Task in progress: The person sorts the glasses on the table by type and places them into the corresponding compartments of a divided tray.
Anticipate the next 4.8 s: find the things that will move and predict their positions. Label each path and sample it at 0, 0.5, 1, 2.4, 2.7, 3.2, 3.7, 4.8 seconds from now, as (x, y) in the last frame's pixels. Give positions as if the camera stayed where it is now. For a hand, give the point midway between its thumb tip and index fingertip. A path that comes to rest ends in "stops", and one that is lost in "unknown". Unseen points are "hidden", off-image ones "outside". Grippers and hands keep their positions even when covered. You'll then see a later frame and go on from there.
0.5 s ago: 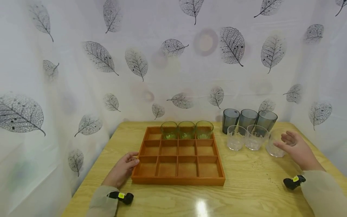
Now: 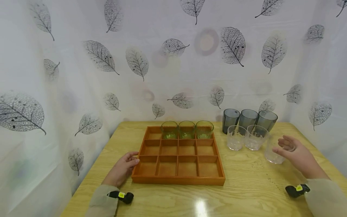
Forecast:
clear glass: (278, 149) (270, 148) (246, 144) (187, 135) (176, 137) (170, 141) (170, 144) (168, 144)
right hand: (279, 142) (271, 141) (246, 137) (185, 129) (175, 131) (169, 134) (168, 139) (172, 138)

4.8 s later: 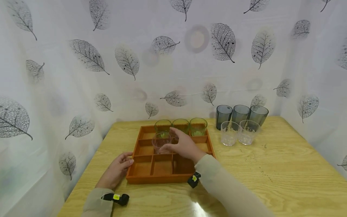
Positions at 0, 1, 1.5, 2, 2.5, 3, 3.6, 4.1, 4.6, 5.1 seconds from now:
clear glass: (248, 133) (248, 133) (248, 133) (248, 133) (248, 133) (247, 133) (247, 132) (248, 133) (250, 135) (255, 134)
right hand: (166, 136) (192, 123) unknown

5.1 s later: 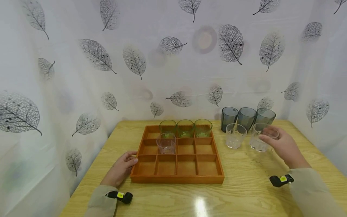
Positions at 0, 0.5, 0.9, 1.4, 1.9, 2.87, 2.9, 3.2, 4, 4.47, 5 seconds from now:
clear glass: (263, 137) (255, 135) (243, 134) (226, 133) (210, 134) (188, 140) (189, 140) (189, 140) (187, 143) stops
right hand: (264, 131) (256, 127) (244, 127) (227, 126) (210, 128) (188, 134) (188, 134) (189, 133) (187, 140) (188, 139) (193, 133)

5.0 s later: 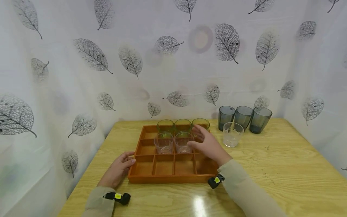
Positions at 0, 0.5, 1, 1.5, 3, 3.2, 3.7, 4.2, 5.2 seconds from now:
right hand: (190, 133) (200, 129) (212, 125) (227, 122) (233, 127) unknown

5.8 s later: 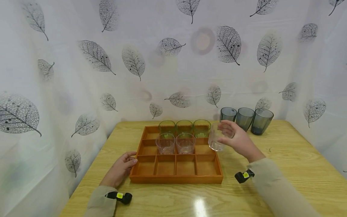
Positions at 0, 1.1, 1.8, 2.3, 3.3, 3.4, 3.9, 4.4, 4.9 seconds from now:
clear glass: (220, 136) (207, 141) (206, 143) stops
right hand: (219, 130) (206, 136) (204, 139) (210, 136) (234, 126) (239, 125) (263, 120) (274, 116) (271, 111)

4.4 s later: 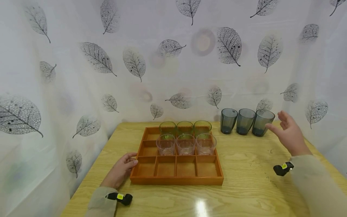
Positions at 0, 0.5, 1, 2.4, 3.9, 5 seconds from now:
dark blue-gray tumbler: (263, 123) (263, 123) (263, 123) (266, 127) (248, 137) (217, 145)
right hand: (275, 117) (272, 112) (268, 113) (270, 118) (252, 127) (216, 135)

